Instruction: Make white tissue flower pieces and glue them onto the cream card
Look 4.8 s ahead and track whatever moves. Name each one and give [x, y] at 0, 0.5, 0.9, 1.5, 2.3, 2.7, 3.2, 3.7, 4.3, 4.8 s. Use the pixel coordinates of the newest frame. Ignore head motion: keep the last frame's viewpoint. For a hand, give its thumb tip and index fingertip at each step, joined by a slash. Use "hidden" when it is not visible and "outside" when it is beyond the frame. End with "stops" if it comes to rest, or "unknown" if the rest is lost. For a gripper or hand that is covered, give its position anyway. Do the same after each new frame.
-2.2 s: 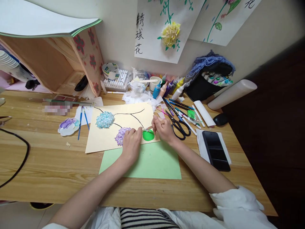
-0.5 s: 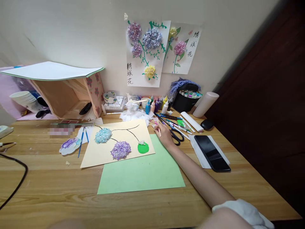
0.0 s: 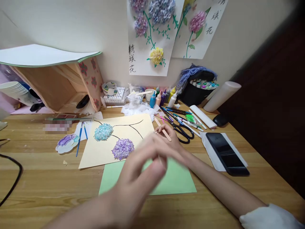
cream card with flower design: [119, 138] [119, 138] [119, 138] [119, 138] [119, 138] [124, 138] [125, 137] stops
pointed wooden craft stick: [163, 130] [166, 131] [171, 137] [167, 139] [169, 139] [160, 130] [159, 134] [153, 146] [153, 151] [151, 150]
left hand: [154, 147]/[156, 144] [151, 138]/[150, 139] [150, 138]/[148, 142] [153, 144]/[149, 147] [144, 163]/[146, 159] [86, 158]/[80, 156] [85, 146]/[84, 143] [90, 119]/[90, 122] [120, 157]/[119, 164] [120, 155]/[121, 160]
right hand: [158, 134]/[161, 133] [162, 131]/[162, 132] [179, 127]/[170, 142] [170, 130]/[164, 145] [173, 129]/[168, 145] [162, 126]/[160, 132] [162, 129]/[158, 138] [155, 141]/[152, 151] [155, 143]/[153, 159] [149, 144]/[149, 157]

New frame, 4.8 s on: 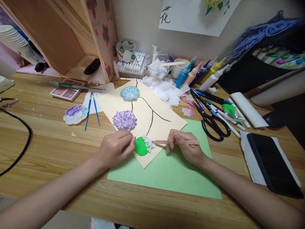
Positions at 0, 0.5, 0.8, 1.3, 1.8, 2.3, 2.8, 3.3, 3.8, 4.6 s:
pointed wooden craft stick: [175, 142] [176, 147] [179, 146] [182, 144] [176, 146] [175, 141] [178, 145] [178, 146] [176, 146] [182, 138]
right hand: [174, 134]/[171, 150] [178, 141]/[171, 155] [184, 137]/[175, 154] [188, 136]/[179, 153] [177, 140]/[171, 155] [176, 131]/[173, 148] [176, 136]/[173, 152] [180, 139]/[172, 154] [177, 139]/[170, 153] [190, 125]/[181, 142]

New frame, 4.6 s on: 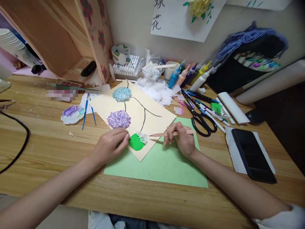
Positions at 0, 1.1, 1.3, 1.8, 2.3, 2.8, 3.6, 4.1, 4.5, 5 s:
pointed wooden craft stick: [171, 134] [171, 126] [165, 130] [163, 129] [166, 150] [165, 144] [163, 130] [154, 127] [157, 130] [187, 107]
white tissue piece: hidden [158, 135] [150, 138] [146, 139] [144, 137] [143, 136] [142, 137] [142, 137] [142, 137] hidden
left hand: [128, 137]/[128, 142] [153, 135]/[153, 130] [148, 133]/[148, 133] [142, 136]/[141, 140] [140, 136]/[137, 139] [139, 137]/[134, 144] [136, 135]/[132, 144] [135, 134]/[131, 143] [135, 134]/[130, 142] [135, 134]/[129, 143]
right hand: [178, 121]/[171, 138] [162, 132]/[166, 127] [157, 136]/[161, 130] [159, 132]/[157, 130] [168, 149]/[158, 154] [163, 141]/[157, 150] [161, 121]/[157, 136] [148, 120]/[152, 137] [153, 122]/[154, 138] [179, 101]/[171, 108]

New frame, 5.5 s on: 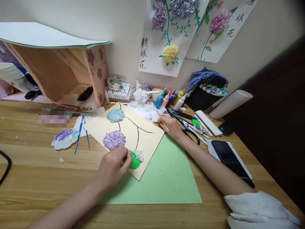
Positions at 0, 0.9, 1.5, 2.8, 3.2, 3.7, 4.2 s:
pointed wooden craft stick: [163, 122] [171, 117] [148, 142] [153, 151] [149, 152] stops
white tissue piece: hidden [160, 122] [137, 154] stops
left hand: [130, 153]/[124, 164] [129, 152]/[125, 164] [133, 151]/[134, 154] [133, 156]/[129, 161] [133, 156]/[129, 160] stops
right hand: [160, 123]/[158, 124] [163, 119]/[164, 118] [141, 151]/[143, 148] [150, 146]/[150, 162] [144, 148]/[147, 160] [142, 147]/[148, 160] [144, 147]/[150, 160]

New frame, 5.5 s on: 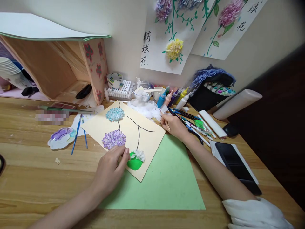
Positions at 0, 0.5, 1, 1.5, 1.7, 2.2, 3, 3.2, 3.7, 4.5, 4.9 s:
pointed wooden craft stick: [165, 122] [155, 147] [163, 156] [168, 172] [168, 174] [168, 172] [167, 158] [168, 159] stops
white tissue piece: hidden [140, 157] [145, 168] [145, 168] [145, 168] [144, 166] [145, 162] stops
left hand: [128, 151]/[126, 162] [140, 164]/[139, 162] [142, 172]/[142, 177] [141, 169]/[138, 174] [142, 167]/[137, 173] [142, 166]/[137, 172] [135, 169]/[130, 180] [135, 170]/[129, 181] [135, 169]/[128, 181] [127, 156]/[121, 162] [126, 156]/[121, 162]
right hand: [164, 125]/[162, 126] [146, 154]/[153, 153] [160, 159]/[154, 160] [169, 168]/[162, 182] [168, 171]/[161, 183] [167, 167]/[161, 180] [163, 149]/[162, 164] [167, 149]/[164, 166] [166, 152]/[162, 167] stops

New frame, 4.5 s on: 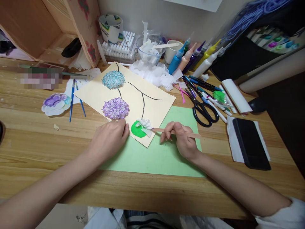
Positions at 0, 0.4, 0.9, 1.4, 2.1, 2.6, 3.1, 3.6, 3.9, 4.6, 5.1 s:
pointed wooden craft stick: [175, 133] [176, 132] [175, 134] [174, 141] [174, 134] [184, 92] [175, 81] [177, 105] [162, 126] [170, 143] [167, 137]
white tissue piece: hidden hidden hidden hidden hidden hidden hidden [155, 106] [143, 133] [145, 128] [143, 126]
left hand: [127, 126]/[122, 132] [127, 126]/[122, 132] [127, 126]/[122, 132] [127, 126]/[122, 132] [127, 126]/[123, 132] [125, 125]/[122, 132] [125, 124]/[122, 134] [132, 125]/[131, 123] [139, 129]/[139, 132] [141, 127]/[138, 129] [128, 121]/[125, 132]
right hand: [175, 123]/[168, 139] [175, 123]/[168, 139] [176, 125]/[168, 141] [170, 132]/[165, 145] [171, 127]/[166, 142] [175, 90]/[171, 90] [171, 84]/[169, 85] [160, 110]/[166, 109] [149, 131]/[154, 130] [171, 138]/[162, 149] [166, 130]/[160, 144]

